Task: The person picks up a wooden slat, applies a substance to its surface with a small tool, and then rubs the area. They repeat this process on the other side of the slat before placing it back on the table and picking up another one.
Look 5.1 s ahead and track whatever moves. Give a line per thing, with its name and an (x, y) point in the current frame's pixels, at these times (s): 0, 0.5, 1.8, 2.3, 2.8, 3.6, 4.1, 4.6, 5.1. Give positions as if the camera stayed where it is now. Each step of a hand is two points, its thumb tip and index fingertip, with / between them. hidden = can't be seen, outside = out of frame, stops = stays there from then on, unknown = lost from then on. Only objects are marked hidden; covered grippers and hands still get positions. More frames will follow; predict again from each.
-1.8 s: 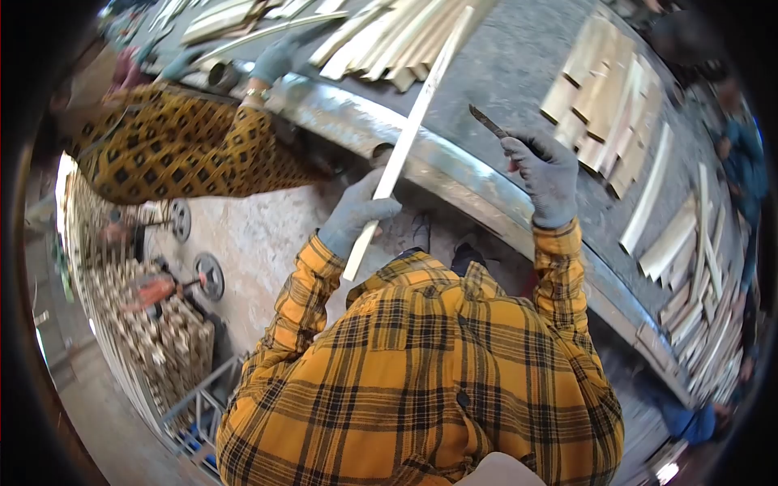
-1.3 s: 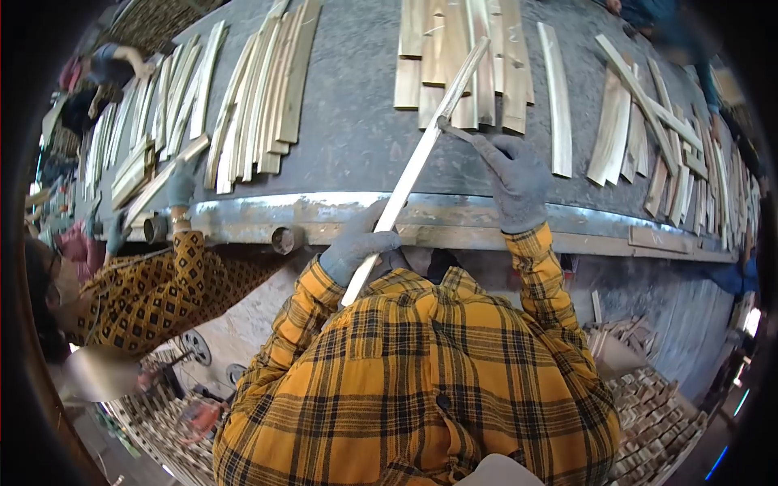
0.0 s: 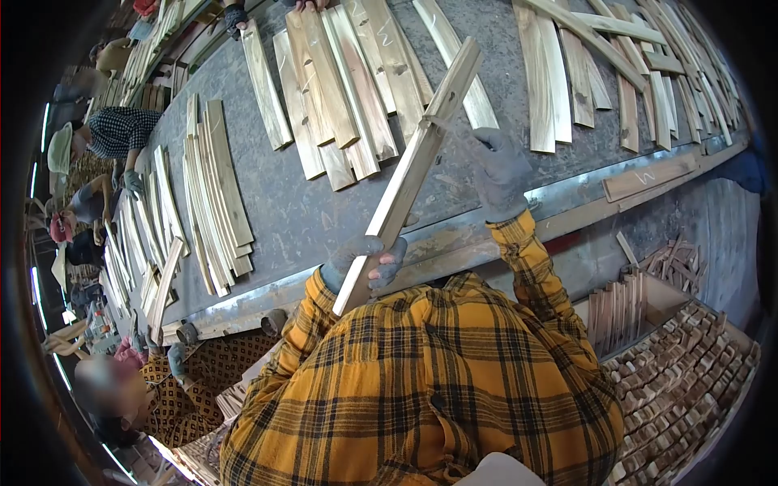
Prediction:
small putty knife: (456, 131) (456, 150) (452, 161) hidden hidden (443, 188) (465, 202) (438, 207) (442, 184)
pale wooden slat with edge knot: (410, 168) (403, 172) (436, 154) (604, 120) stops
pale plain wooden slat: (452, 51) (452, 51) (452, 51) (452, 51) (421, 166) (410, 197) (414, 202) (408, 206) (560, 100)
left hand: (377, 239)/(413, 223) (364, 239)/(409, 230) (381, 208)/(443, 216) (428, 132)/(400, 102) (434, 213)/(443, 207) (378, 283)/(367, 228) (366, 279)/(376, 243) (361, 257)/(389, 259) (416, 163)/(393, 136)
right hand: (468, 147)/(465, 139) (460, 162)/(456, 142) (435, 186)/(438, 180) (483, 119)/(512, 106) (451, 227)/(464, 198) (461, 208)/(450, 187) (463, 211)/(459, 197) (420, 220)/(423, 214) (566, 99)/(571, 100)

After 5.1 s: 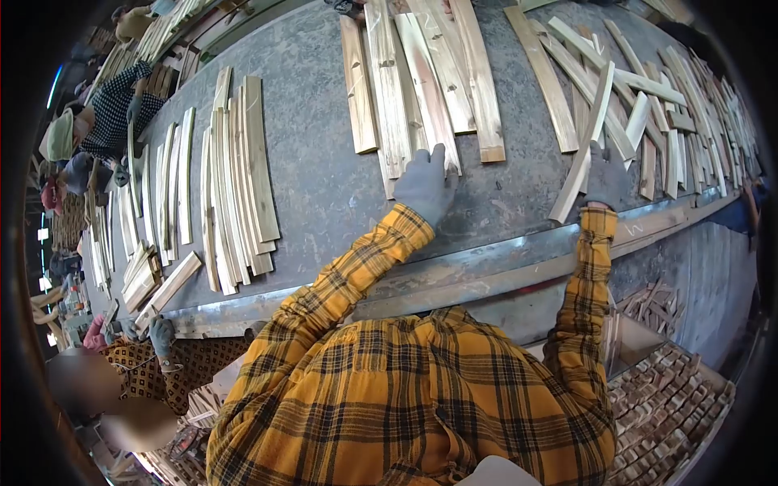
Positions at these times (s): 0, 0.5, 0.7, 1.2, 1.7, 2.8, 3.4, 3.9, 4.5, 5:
small putty knife: (470, 200) (477, 179) (450, 220) (420, 197) (431, 202) (418, 209) (290, 292) (393, 266) (504, 236) (532, 271)
pale plain wooden slat: (586, 143) (567, 142) stops
pinkish wooden slat: (428, 91) (433, 114) (409, 163) (391, 219) (402, 215) (403, 216) (211, 311) (207, 294) (395, 240) (447, 215)
small round putty tin: (257, 331) (257, 331) (257, 331) (257, 331) (257, 331) (257, 331) (268, 316) (280, 300) (501, 274) (503, 284)
left hand: (453, 177)/(436, 149) (430, 181)/(423, 170) (422, 210)/(428, 213) (381, 267)/(386, 266) (389, 261)/(392, 256) (379, 255)/(397, 250) (256, 321)/(225, 283) (251, 348)/(217, 318) (376, 280)/(380, 241) (409, 259)/(415, 230)
right hand: (590, 143)/(593, 144) (452, 187)/(458, 180) (442, 237)/(445, 215) (436, 213)/(428, 196) (449, 214)/(437, 201) (430, 228)/(422, 211) (307, 301)/(299, 285) (290, 299)/(288, 282) (498, 251)/(527, 238) (530, 282)/(541, 268)

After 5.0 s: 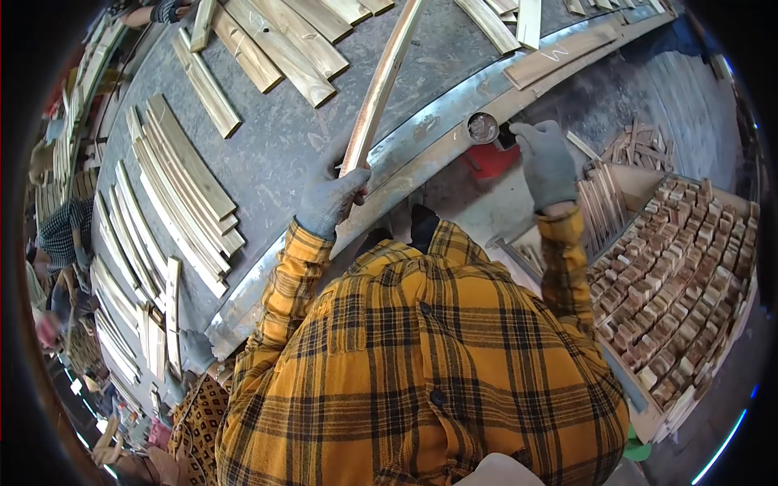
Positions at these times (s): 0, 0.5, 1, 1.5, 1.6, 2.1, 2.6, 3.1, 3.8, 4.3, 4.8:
small putty knife: (509, 131) (478, 110) (428, 81) (382, 104) (381, 111) (376, 110) (395, 107) (373, 130) (395, 132) (405, 117) (390, 104)
pinkish wooden slat: (377, 91) (379, 80) (360, 78) (323, 106) (320, 107) (314, 119) (310, 118) (323, 112) (338, 136) (307, 129) (338, 116)
left hand: (366, 171)/(359, 141) (369, 173)/(360, 140) (345, 183)/(371, 160) (345, 189)/(364, 155) (336, 188)/(363, 155) (340, 190)/(366, 157) (353, 197)/(343, 160) (351, 199)/(334, 161) (337, 154)/(370, 152) (329, 172)/(347, 166) (335, 177)/(358, 174)
right hand: (512, 143)/(517, 125) (510, 134)/(513, 131) (456, 108)/(442, 79) (408, 120)/(402, 103) (407, 129)/(402, 113) (400, 134)/(398, 121) (405, 124)/(396, 107) (411, 140)/(396, 129) (407, 140)/(400, 126) (400, 138)/(398, 136) (357, 134)/(361, 130)

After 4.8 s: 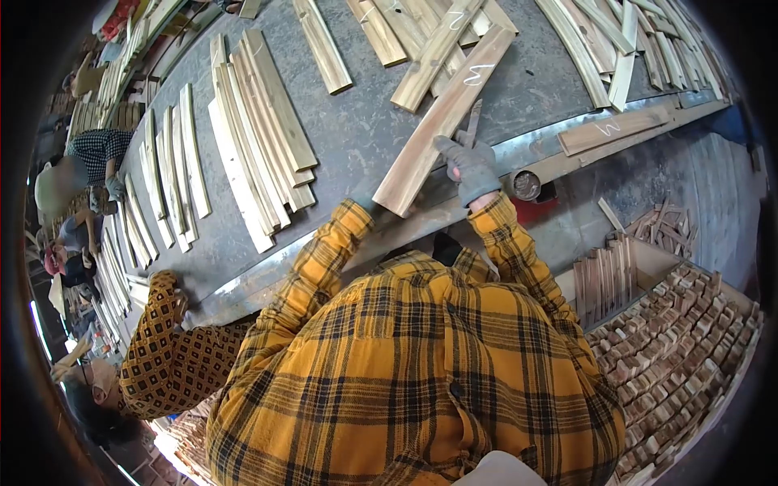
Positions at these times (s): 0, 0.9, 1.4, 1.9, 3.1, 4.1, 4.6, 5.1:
small putty knife: (473, 124) hidden hidden (542, 82) (441, 162) (447, 149) hidden hidden
pinkish wooden slat: (445, 119) (616, 22) stops
chalk-marked knotty wooden slat: (435, 53) (556, 2) (583, 11) (583, 11) (583, 11) (583, 11) (583, 11) hidden
tan wooden slat: hidden outside outside (482, 8) (401, 133) (364, 130) (508, 38) outside
wooden slat with dark knot hole: (406, 38) (406, 38) (367, 19) (353, 54) (353, 54) (353, 54) (349, 49) (416, 44)
left hand: (399, 172)/(420, 176) (479, 65)/(447, 30) (423, 74)/(402, 45) (467, 84)/(481, 86) (400, 196)/(405, 170) (373, 207)/(385, 207) (397, 123)/(358, 105) (464, 135)/(419, 95)
right hand: (436, 140)/(440, 138) (564, 26)/(571, 26) (510, 16)/(532, 12) (518, 91)/(513, 93) (453, 170)/(444, 155) (425, 161)/(423, 158) (522, 71)/(524, 53) (448, 89)/(444, 87)

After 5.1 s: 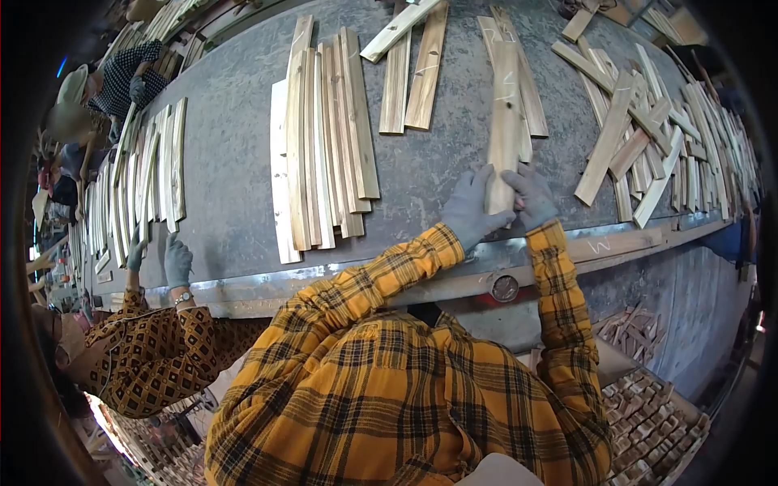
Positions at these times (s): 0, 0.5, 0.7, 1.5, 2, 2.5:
wooden slat with dark knot hole: (503, 128) (607, 117) (592, 127) hidden hidden hidden
orange-brown wooden slat: (427, 67) (438, 63) (446, 89) (573, 131) (570, 145) (570, 145)
light knotty wooden slat: (395, 75) (395, 75) (395, 75) (395, 75) (399, 57) (432, 95)
left hand: (509, 212)/(482, 167) (452, 127)/(419, 113) (458, 172)/(434, 156) (403, 163)/(394, 143) (384, 180)/(371, 152) (380, 167)/(373, 148)
right hand: (506, 171)/(501, 167) (581, 161)/(586, 157) (531, 174)/(524, 176) (580, 183)/(573, 180) (397, 115)/(423, 98) (478, 153)/(475, 157)

